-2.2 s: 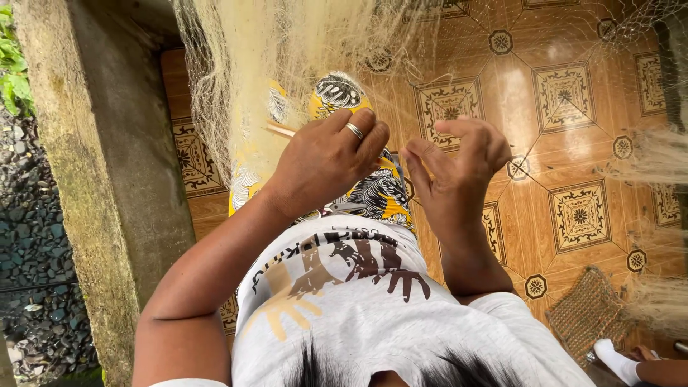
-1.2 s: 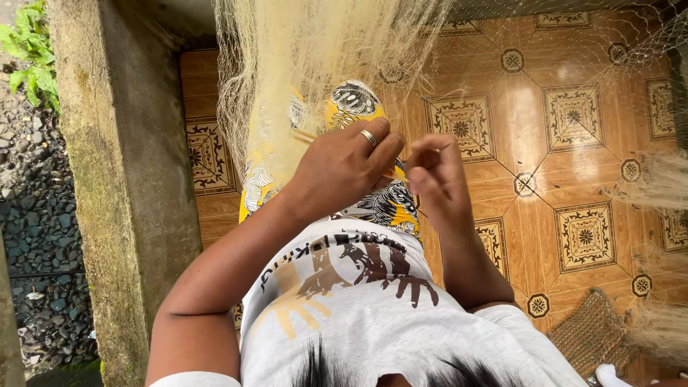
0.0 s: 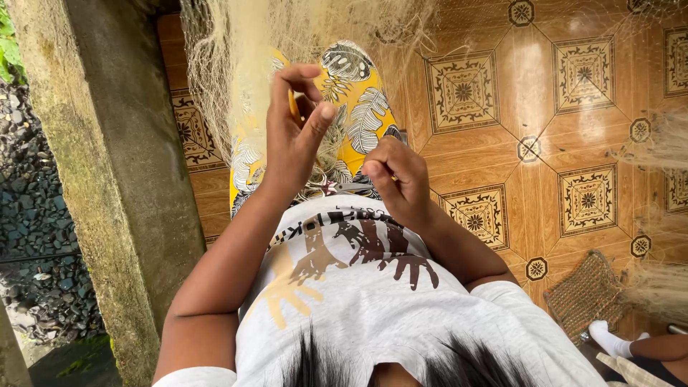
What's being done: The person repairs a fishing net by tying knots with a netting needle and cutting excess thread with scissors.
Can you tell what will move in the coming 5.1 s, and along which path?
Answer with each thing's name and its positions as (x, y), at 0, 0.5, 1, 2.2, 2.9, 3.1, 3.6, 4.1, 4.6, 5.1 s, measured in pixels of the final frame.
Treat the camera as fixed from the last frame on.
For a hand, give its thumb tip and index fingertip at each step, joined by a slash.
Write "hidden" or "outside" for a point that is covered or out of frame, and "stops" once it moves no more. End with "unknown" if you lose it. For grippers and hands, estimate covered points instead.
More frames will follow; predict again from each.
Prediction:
wooden netting needle: (298, 114) (254, 251) (310, 123) (279, 125) (320, 94) (319, 94) (331, 166) (361, 187) (399, 194) (397, 193)
pale nylon fishing net: (269, 62) (278, 83) (271, 65) (254, 92) (263, 95) (263, 95) (267, 98) stops
left hand: (330, 103)/(318, 75) (189, 348)/(249, 311) (353, 130)/(344, 88) (287, 91)/(289, 99) (339, 78)/(335, 85) (348, 79)/(336, 81) (387, 173)/(367, 126) (404, 178)/(405, 155) (428, 189)/(469, 166) (436, 187)/(465, 158)
right hand: (371, 163)/(370, 177) (392, 136)/(385, 155) (361, 163)/(355, 177) (431, 77)/(423, 82) (439, 74)/(442, 79) (454, 65)/(447, 71) (472, 62)/(466, 68) (477, 66)/(472, 74) (471, 72)/(464, 78) (466, 75)/(458, 81)

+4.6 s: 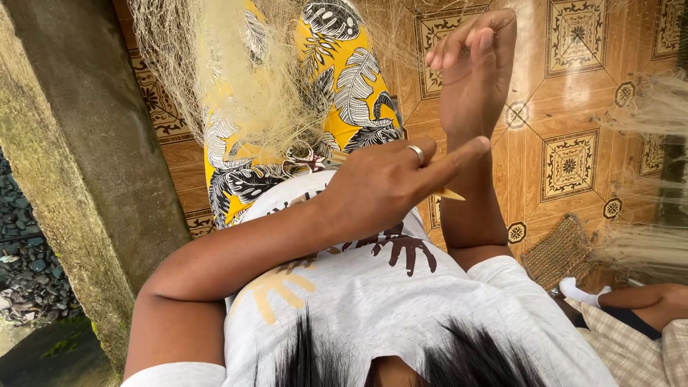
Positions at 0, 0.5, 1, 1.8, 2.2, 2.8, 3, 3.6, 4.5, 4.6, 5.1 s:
wooden netting needle: (396, 175) (394, 175) (339, 187) (332, 178) (320, 181) (331, 186) (334, 189) (332, 89) (315, 97) stops
left hand: (426, 169)/(475, 145) (436, 167)/(473, 138) (339, 195)/(393, 164) (365, 169)/(380, 149) (381, 181)/(381, 176) (380, 186)/(383, 179) (380, 187)/(387, 179) (381, 78)/(363, 38) (333, 45)/(334, 60) (328, 48)/(329, 63) (326, 49)/(325, 64)
right hand: (483, 34)/(473, 41) (477, 37)/(466, 45) (439, 52)/(445, 24) (422, 107)/(408, 110) (410, 99)/(400, 107) (453, 73)/(441, 71) (437, 77)/(407, 48) (463, 64)/(455, 70) (468, 49)/(464, 57) (456, 51)/(454, 60) (426, 87)/(434, 82)

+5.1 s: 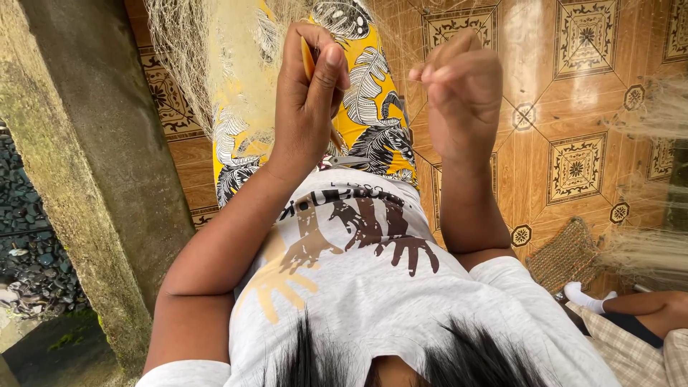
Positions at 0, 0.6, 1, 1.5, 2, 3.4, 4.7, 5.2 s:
wooden netting needle: (320, 95) (331, 98) (338, 102) (331, 99) (333, 107) (300, 157) (323, 139) (321, 139)
pale nylon fishing net: (249, 65) (251, 53) (251, 52) (252, 54) (259, 53) (246, 84) (257, 75) (255, 67)
left hand: (335, 46)/(334, 61) (358, 74)/(355, 86) (365, 80)/(359, 89) (353, 67)/(352, 77) (366, 78)/(353, 82) (308, 161)/(307, 153) (312, 158)/(324, 155) (308, 157)/(316, 155)
right hand: (434, 85)/(443, 80) (416, 97)/(424, 68) (416, 90)/(425, 78) (420, 96)/(430, 94) (424, 90)/(432, 92) (349, 104)/(354, 109) (336, 93)/(339, 98) (352, 91)/(355, 95)

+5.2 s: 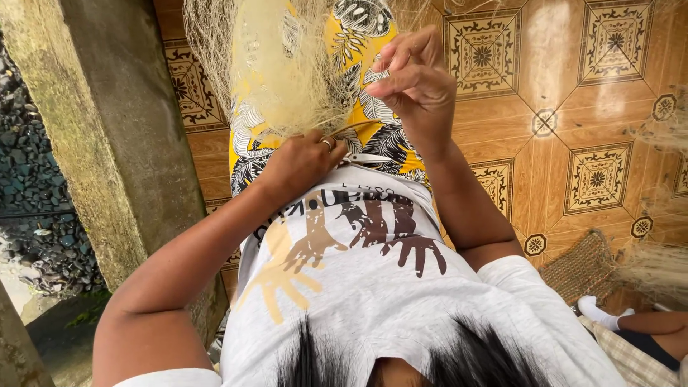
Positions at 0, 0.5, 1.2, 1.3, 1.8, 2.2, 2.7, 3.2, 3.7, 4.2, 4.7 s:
scissors with maroon and white handles: (347, 158) (327, 168) (336, 155) (341, 140) (357, 126) (354, 125) (354, 144) (367, 170) (400, 176) (378, 156) (368, 171)
left hand: (324, 154)/(332, 152) (321, 176)/(344, 169) (353, 179)/(354, 159) (359, 160)/(355, 141) (376, 140)/(366, 128) (379, 140)/(369, 126) (373, 143)/(368, 143) (373, 169)/(373, 156) (384, 165)/(393, 150) (366, 162)/(376, 143) (347, 185)/(354, 164)
right hand: (373, 89)/(375, 93) (368, 89)/(371, 95) (381, 113)/(381, 121) (377, 114)/(378, 122) (368, 118)/(372, 122) (375, 116)/(372, 117) (388, 112)/(400, 110) (417, 100)/(410, 74) (418, 150)/(406, 140) (448, 119)/(452, 98) (432, 124)/(411, 86)

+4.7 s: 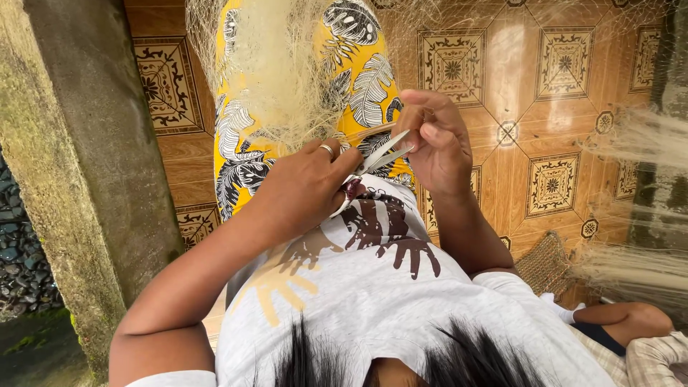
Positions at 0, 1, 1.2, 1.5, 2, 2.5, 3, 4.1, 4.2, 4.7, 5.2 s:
scissors with maroon and white handles: (361, 172) (368, 155) (366, 153) (361, 151) (359, 152) (357, 154) (355, 152) (342, 131) (337, 111) (322, 94) (263, 81)
pale nylon fishing net: (274, 65) (272, 61) (272, 61) (272, 60) (272, 61) (272, 62) (272, 63) (269, 56) (268, 52) (276, 48) (288, 71)
left hand: (342, 186)/(350, 165) (343, 164)/(351, 146) (342, 159)/(351, 142) (338, 154)/(348, 141) (338, 159)/(345, 146) (339, 159)/(341, 149) (334, 156)/(343, 147) (352, 146)/(358, 109) (358, 106)/(350, 84) (360, 93)/(335, 90) (305, 68)/(281, 83)
right hand: (425, 127)/(406, 91) (413, 141)/(378, 115) (409, 144)/(376, 113) (406, 148)/(373, 115) (400, 148)/(370, 121) (394, 151)/(370, 123) (389, 150)/(366, 118) (419, 125)/(400, 113) (416, 120)/(395, 115) (399, 105)/(385, 105) (388, 129)/(432, 65)

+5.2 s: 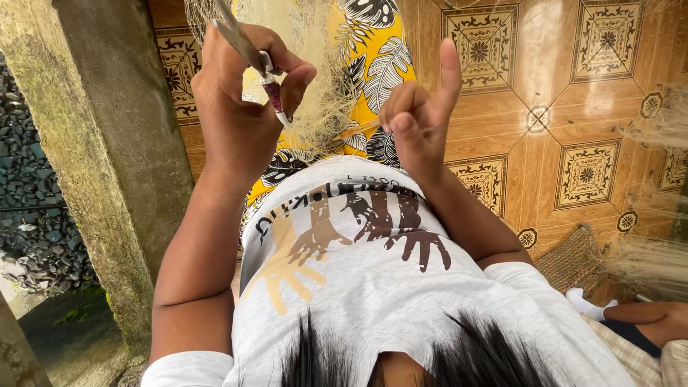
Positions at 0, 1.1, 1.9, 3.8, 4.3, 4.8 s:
scissors with maroon and white handles: (264, 71) (280, 49) (234, 57) hidden outside outside
pale nylon fishing net: (296, 59) (287, 24) (292, 37) (262, 49) (260, 34) (257, 18)
left hand: (309, 56)/(283, 73) (344, 71)/(307, 57) (302, 68)/(263, 63) unknown
right hand: (400, 118)/(449, 48) (328, 156)/(315, 138) (399, 27)/outside outside/(589, 23) (624, 15)/(615, 9) (605, 19)/outside

